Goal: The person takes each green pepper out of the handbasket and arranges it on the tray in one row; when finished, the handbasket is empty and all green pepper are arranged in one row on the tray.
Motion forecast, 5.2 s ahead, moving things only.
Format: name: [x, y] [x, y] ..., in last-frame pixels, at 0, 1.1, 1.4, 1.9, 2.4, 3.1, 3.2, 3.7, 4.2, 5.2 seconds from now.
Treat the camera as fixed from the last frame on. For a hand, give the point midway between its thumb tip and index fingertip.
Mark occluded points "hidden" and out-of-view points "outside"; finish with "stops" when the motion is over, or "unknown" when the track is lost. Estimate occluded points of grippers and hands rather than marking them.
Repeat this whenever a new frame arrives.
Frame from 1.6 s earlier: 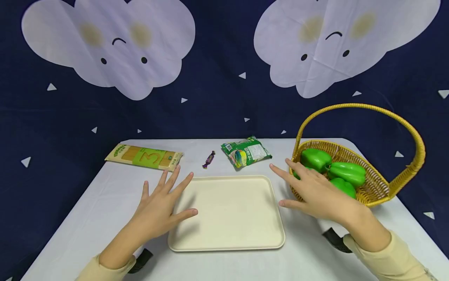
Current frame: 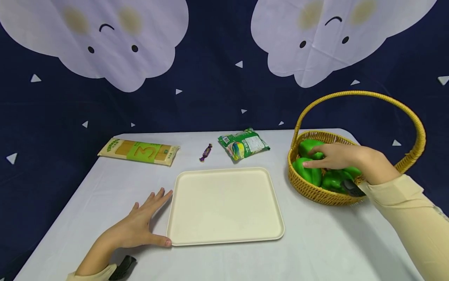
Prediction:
green bell pepper: [307, 171] [308, 172] [308, 172] [309, 173] [310, 173] [311, 166] [311, 165] [307, 157] [291, 151] [238, 155]
right hand: [308, 160] [305, 164] [305, 166] [308, 171] [309, 169] [310, 158] [311, 156] [307, 150] [291, 146] [242, 152]

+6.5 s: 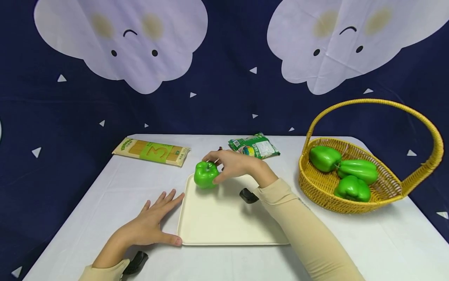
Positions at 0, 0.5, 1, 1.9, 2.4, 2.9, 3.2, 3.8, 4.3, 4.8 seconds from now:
green bell pepper: [206, 175] [202, 176] [200, 176] [199, 176] [193, 177] [195, 176] stops
right hand: [209, 173] [204, 173] [203, 173] [201, 174] [201, 173] [197, 174] [199, 174] [199, 173] [209, 168] [255, 156]

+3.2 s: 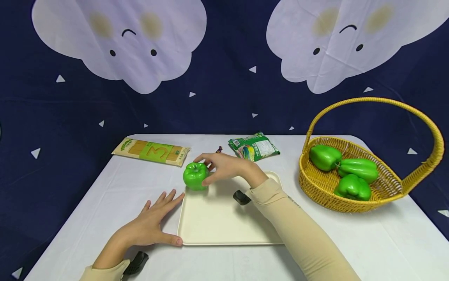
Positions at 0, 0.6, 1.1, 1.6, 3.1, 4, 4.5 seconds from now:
right hand: [199, 174] [199, 173] [209, 167] [255, 156] [317, 152] [323, 153] [324, 155]

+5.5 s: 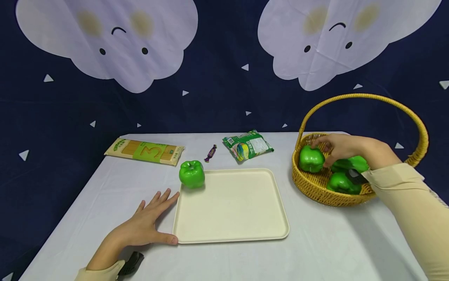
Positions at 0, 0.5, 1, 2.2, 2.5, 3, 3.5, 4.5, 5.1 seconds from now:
green bell pepper: [311, 159] [312, 159] [312, 160] [310, 161] [310, 161] [310, 162] [311, 161] [291, 152] [260, 157]
right hand: [320, 157] [316, 159] [316, 159] [313, 162] [313, 162] [312, 162] [313, 159] [298, 149] [267, 155]

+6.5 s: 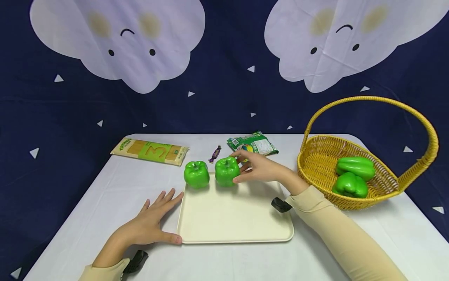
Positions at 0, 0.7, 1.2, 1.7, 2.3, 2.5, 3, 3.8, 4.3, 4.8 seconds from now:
right hand: [232, 169] [228, 169] [226, 169] [225, 170] [226, 169] [229, 167] [248, 159] [300, 151] [326, 154] [341, 157]

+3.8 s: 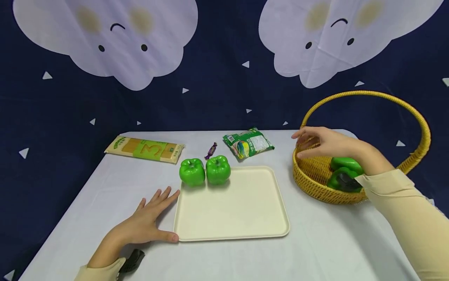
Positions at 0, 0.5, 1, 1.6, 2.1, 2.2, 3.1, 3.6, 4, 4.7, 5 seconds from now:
long green bell pepper: [348, 164] [348, 164] [349, 161] [349, 161] [345, 159] [344, 159] [337, 156] [331, 153] [329, 151] [324, 145] [319, 144]
right hand: [296, 147] [321, 150] [336, 152] [344, 157] [346, 159] [346, 159] [339, 157] [335, 151] [332, 146] [322, 141] [320, 140]

